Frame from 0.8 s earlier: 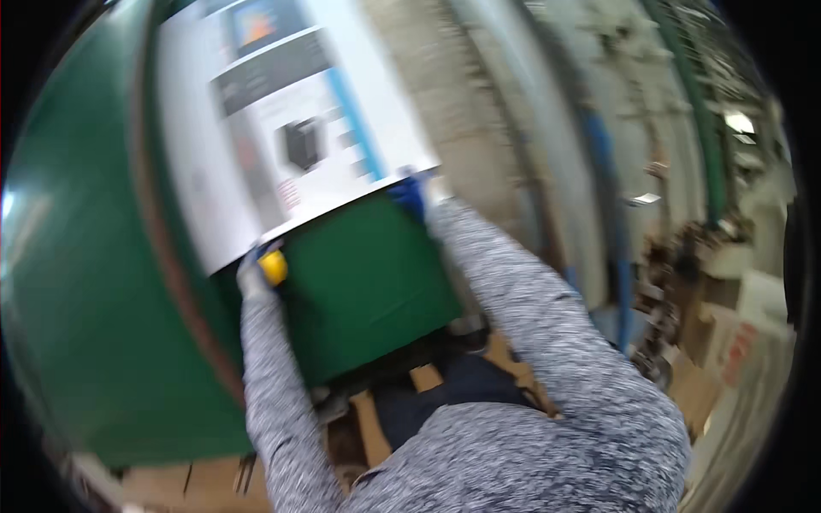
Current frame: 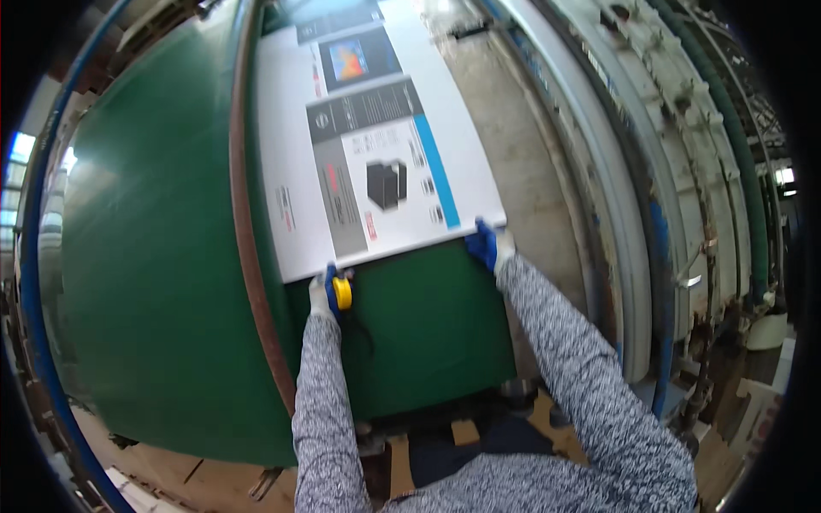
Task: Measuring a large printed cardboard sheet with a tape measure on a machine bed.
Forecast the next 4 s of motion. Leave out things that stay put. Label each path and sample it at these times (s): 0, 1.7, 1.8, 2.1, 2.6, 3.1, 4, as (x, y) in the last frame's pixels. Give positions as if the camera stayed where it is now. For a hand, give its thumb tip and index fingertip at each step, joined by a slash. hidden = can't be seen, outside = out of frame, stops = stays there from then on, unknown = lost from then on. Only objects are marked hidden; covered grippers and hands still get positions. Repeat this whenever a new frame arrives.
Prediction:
large printed cardboard sheet: (368, 141) (380, 118) (381, 117) (378, 106) stops
yellow tape measure: (341, 292) (323, 419) (324, 418) (327, 410) (327, 407) (317, 381) (463, 462)
left hand: (328, 267)/(340, 270) (316, 380)/(295, 378) (316, 379)/(295, 378) (323, 374)/(300, 376) (321, 372)/(304, 374) (317, 363)/(306, 363) (480, 447)/(477, 446)
right hand: (477, 221)/(473, 222) (490, 200)/(482, 201) (490, 201)/(482, 201) (490, 196)/(482, 196) (493, 195)/(483, 197) (492, 311)/(494, 318) (506, 471)/(504, 469)

